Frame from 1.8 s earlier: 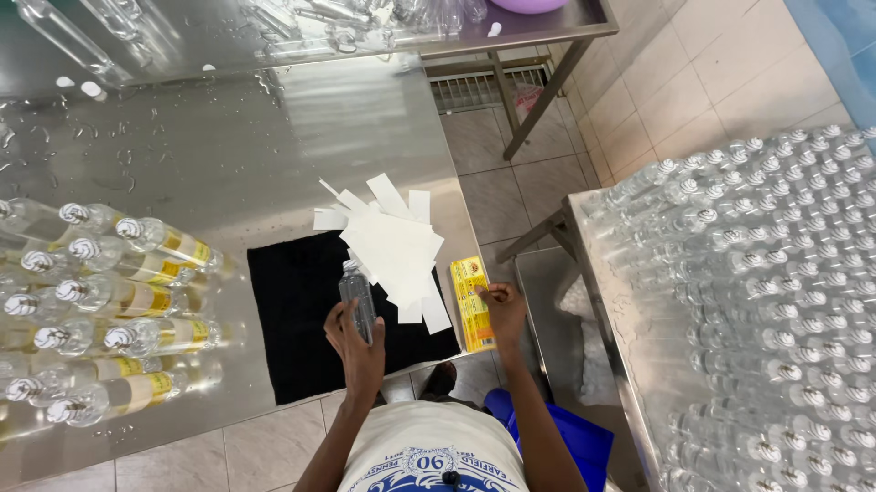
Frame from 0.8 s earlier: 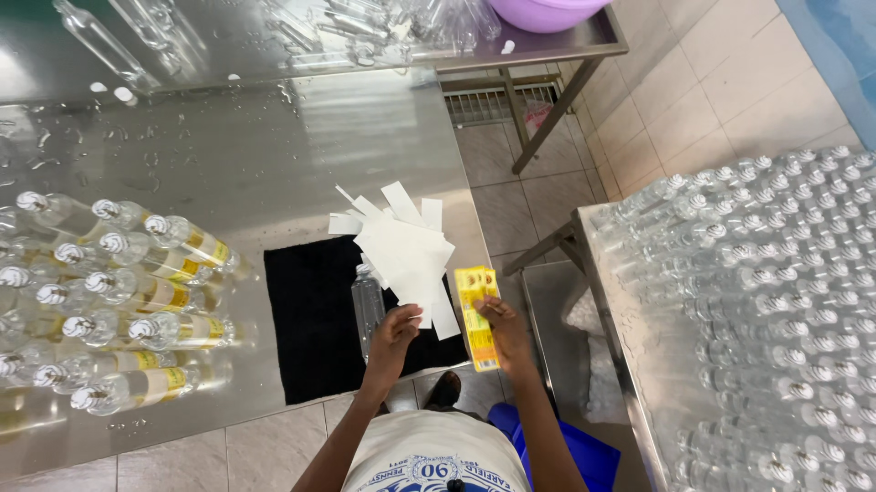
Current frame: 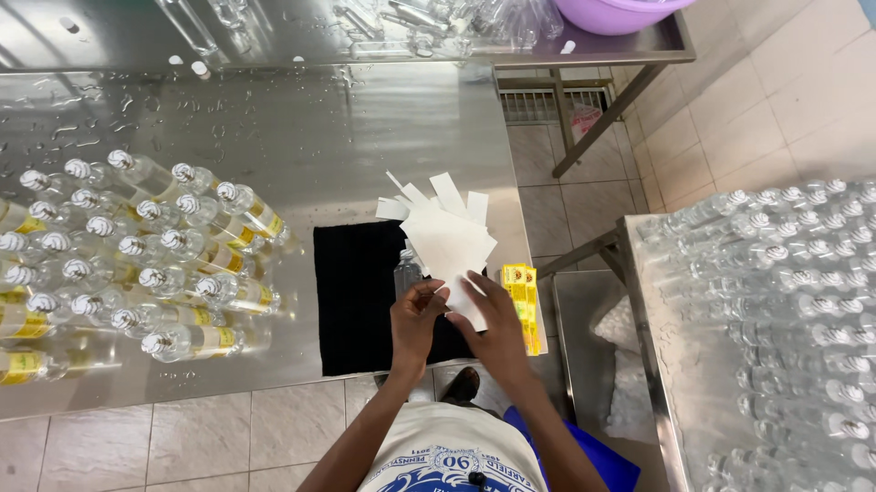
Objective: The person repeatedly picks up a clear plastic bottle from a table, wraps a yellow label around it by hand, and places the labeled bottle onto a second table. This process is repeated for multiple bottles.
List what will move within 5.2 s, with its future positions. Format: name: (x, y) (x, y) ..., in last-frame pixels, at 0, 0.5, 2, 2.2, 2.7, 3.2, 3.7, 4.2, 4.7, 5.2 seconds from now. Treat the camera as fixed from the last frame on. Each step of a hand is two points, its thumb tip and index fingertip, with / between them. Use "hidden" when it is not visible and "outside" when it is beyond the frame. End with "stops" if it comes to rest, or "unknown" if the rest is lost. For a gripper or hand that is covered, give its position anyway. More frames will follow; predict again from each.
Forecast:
yellow label: (463, 303) (442, 314) (471, 309) (463, 316) (479, 326) (512, 292) (564, 284) (463, 286) (418, 301) (412, 322)
white label backing strip: hidden hidden (437, 302) (448, 307) (467, 308) (474, 280) (418, 208) hidden hidden hidden
left hand: (446, 290)/(443, 283) (431, 302)/(432, 291) (427, 292)/(429, 283) (446, 297)/(444, 282) (469, 314)/(466, 288) (467, 265)/(475, 261) (437, 210)/(400, 199) (445, 289)/(446, 286) (405, 309)/(409, 313) (403, 333)/(402, 337)
right hand: (449, 313)/(461, 280) (429, 322)/(440, 285) (481, 306)/(481, 298) (464, 311)/(462, 306) (474, 312)/(471, 302) (523, 303)/(520, 296) (579, 297)/(576, 293) (476, 288)/(473, 286) (432, 328)/(429, 325) (423, 322)/(429, 331)

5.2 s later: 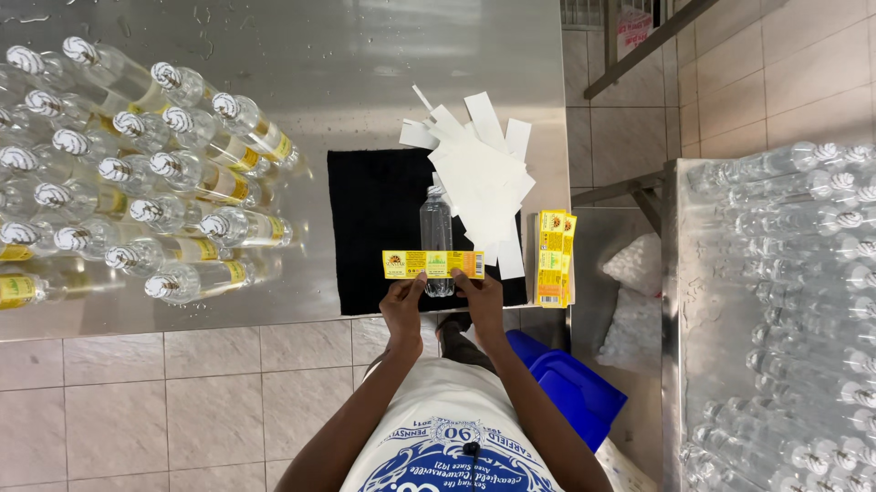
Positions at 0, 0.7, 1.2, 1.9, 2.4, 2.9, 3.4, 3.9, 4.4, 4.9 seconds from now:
clear plastic bottle: (437, 242) (437, 242) (436, 242) (406, 259) (360, 307) (255, 312) (237, 279) (204, 280) (199, 281) (194, 282)
yellow label: (434, 264) (434, 269) (428, 268) (442, 285) (408, 318) (278, 307) (255, 275) (227, 277) (223, 278) (219, 279)
left hand: (424, 274)/(422, 277) (426, 277)/(426, 281) (427, 277)/(408, 276) (433, 275)/(418, 233) (386, 320)/(382, 266) (287, 304)/(234, 311) (272, 275)/(229, 291) (250, 264)/(228, 292) (291, 278)/(286, 282) unknown
right hand: (448, 265)/(452, 274) (452, 271)/(455, 274) (427, 285)/(478, 255) (426, 323)/(487, 252) (398, 338)/(413, 276) (438, 311)/(436, 281) (444, 309)/(441, 280) (532, 290)/(531, 277) (721, 335)/(729, 327) (853, 351)/(864, 359)

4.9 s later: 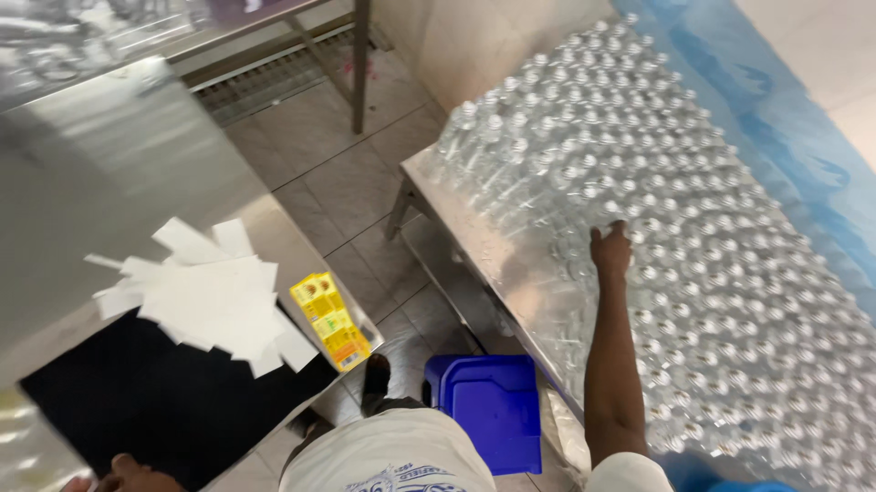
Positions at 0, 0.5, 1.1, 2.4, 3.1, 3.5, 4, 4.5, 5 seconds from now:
clear plastic bottle: (600, 242) (424, 239) (177, 404) (171, 396) stops
yellow label: hidden (316, 310) (316, 310) (315, 308) (249, 384) (232, 391) (232, 407) (249, 411) (221, 419)
right hand: (596, 225)/(609, 225) (442, 242)/(453, 232) (138, 361)/(146, 353) (323, 319)/(324, 310) (272, 370)/(269, 350) (239, 396)/(230, 358) (232, 402)/(224, 378) (285, 392)/(279, 399) (245, 394)/(242, 387)

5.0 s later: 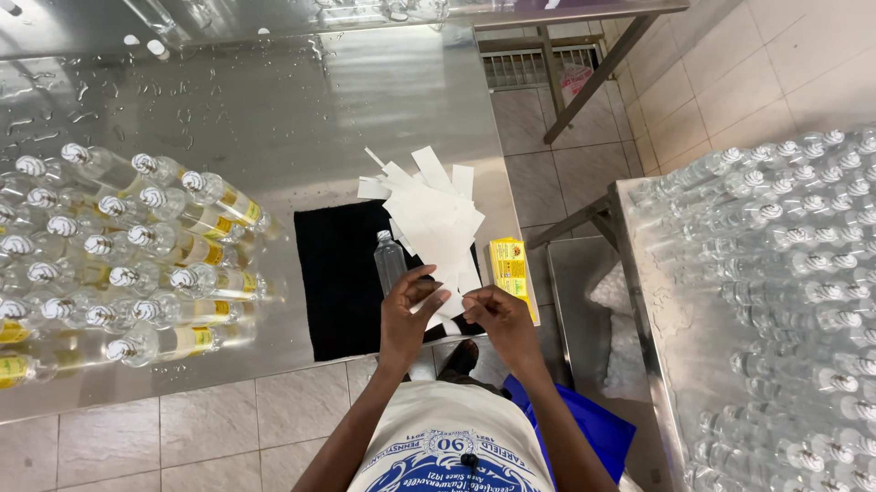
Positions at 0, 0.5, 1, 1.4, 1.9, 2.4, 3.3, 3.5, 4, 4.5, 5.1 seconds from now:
clear plastic bottle: (391, 269) (391, 269) (391, 269) (391, 269) (391, 269) (391, 269) (391, 269) (391, 269) (395, 275) (389, 280) (309, 305)
yellow label: (456, 307) (469, 319) (498, 278) (571, 265) (477, 267) (400, 286) (396, 304) (395, 303) (402, 301) (402, 304) (366, 312)
white label backing strip: (441, 301) (455, 303) (443, 256) (403, 191) hidden hidden hidden hidden hidden hidden hidden
left hand: (446, 291)/(431, 266) (461, 302)/(469, 280) (426, 236)/(434, 241) (401, 185)/(391, 176) (463, 269)/(460, 266) (392, 296)/(398, 300) (393, 307)/(394, 312) (392, 308)/(394, 313) (397, 309)/(389, 313) (397, 314)/(360, 312) (354, 315)/(343, 293)
right hand: (467, 301)/(465, 295) (469, 304)/(464, 296) (523, 296)/(518, 288) (588, 279)/(582, 269) (496, 268)/(489, 258) (415, 308)/(413, 309) (412, 303)/(418, 307) (412, 302)/(417, 307) (412, 303)/(422, 302) (403, 314)/(426, 297) (364, 349)/(404, 281)

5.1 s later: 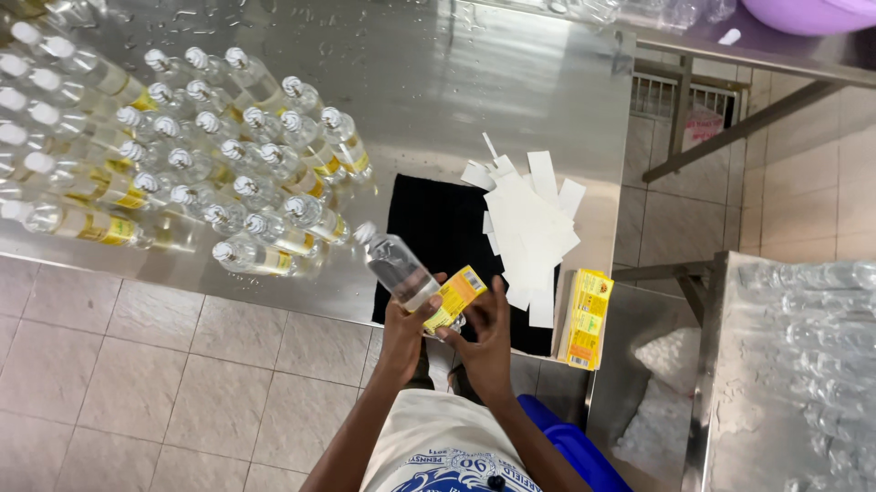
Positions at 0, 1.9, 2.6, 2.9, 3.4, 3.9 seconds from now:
clear plastic bottle: (404, 275) hidden (288, 268) stops
yellow label: (453, 299) hidden (306, 270) stops
clear plastic bottle: hidden outside (619, 295) (485, 287) (465, 278) (480, 273)
right hand: (436, 333)/(494, 281) outside (648, 278)/(649, 271) (488, 248)/(497, 250) (587, 302)/(600, 299) (592, 312)/(602, 307)

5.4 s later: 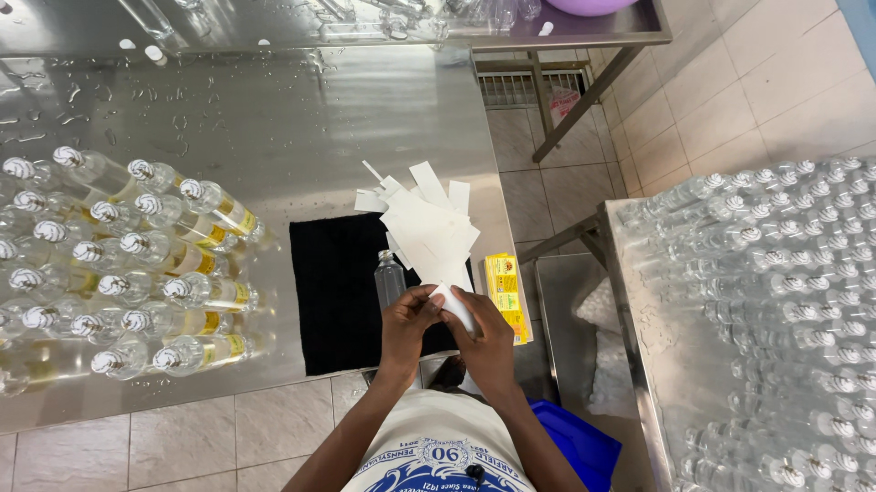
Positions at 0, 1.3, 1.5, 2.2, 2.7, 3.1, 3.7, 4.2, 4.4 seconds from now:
yellow label: (454, 307) (445, 326) (447, 330) (467, 306) (473, 308) (470, 310) (453, 315) (457, 320) (469, 309)
left hand: (440, 296)/(441, 288) (460, 325)/(458, 298) (459, 319)/(460, 300) (448, 301)/(453, 292) (448, 301)/(455, 298) (450, 299)/(455, 297) (458, 300)/(461, 297) (448, 299)/(451, 295) (412, 283)/(416, 283)
right hand: (444, 312)/(451, 286) (464, 313)/(466, 300) (468, 309)/(466, 300) (458, 313)/(465, 288) (462, 314)/(464, 289) (459, 317)/(464, 289) (470, 298)/(462, 288) (480, 298)/(474, 302) (484, 321)/(473, 331)

